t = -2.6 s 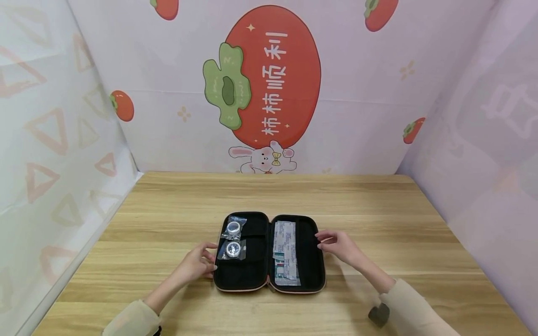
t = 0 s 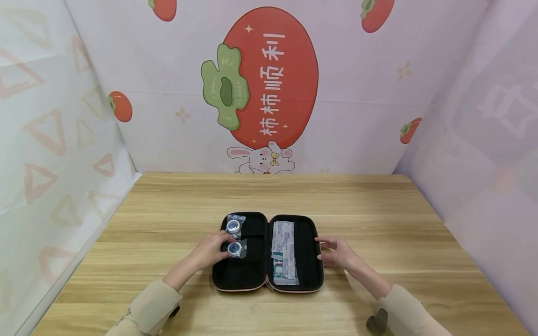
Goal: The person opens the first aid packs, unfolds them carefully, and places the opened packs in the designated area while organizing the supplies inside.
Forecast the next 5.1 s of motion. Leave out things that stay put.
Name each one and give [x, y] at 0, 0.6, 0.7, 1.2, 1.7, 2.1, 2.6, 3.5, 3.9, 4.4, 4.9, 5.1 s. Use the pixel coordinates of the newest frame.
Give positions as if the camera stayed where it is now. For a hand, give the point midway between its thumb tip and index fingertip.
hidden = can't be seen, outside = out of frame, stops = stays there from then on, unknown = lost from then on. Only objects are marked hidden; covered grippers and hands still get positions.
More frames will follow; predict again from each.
tape roll in clear wrapper: [235, 248] [240, 247] [241, 247] [243, 250] [245, 250] [247, 253] [247, 265] [246, 271] stops
left hand: [231, 250] [237, 249] [239, 249] [241, 252] [242, 249] [245, 252] [246, 259] [247, 267] [246, 267] [246, 266] [237, 246] [232, 235]

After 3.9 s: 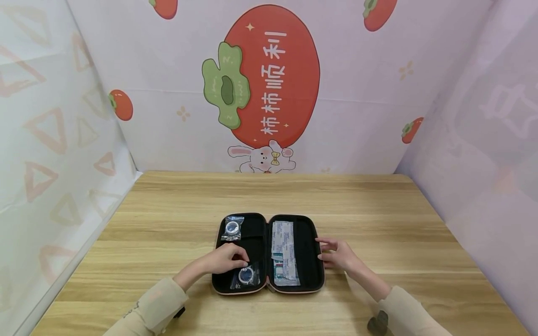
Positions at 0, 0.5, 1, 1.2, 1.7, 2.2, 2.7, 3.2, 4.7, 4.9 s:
tape roll in clear wrapper: [232, 228] [232, 228] [232, 228] [233, 228] [232, 227] [235, 229] [239, 236] [243, 244] stops
left hand: [246, 267] [246, 266] [237, 245] [232, 234] [235, 228] [241, 234] [244, 241] [247, 249] stops

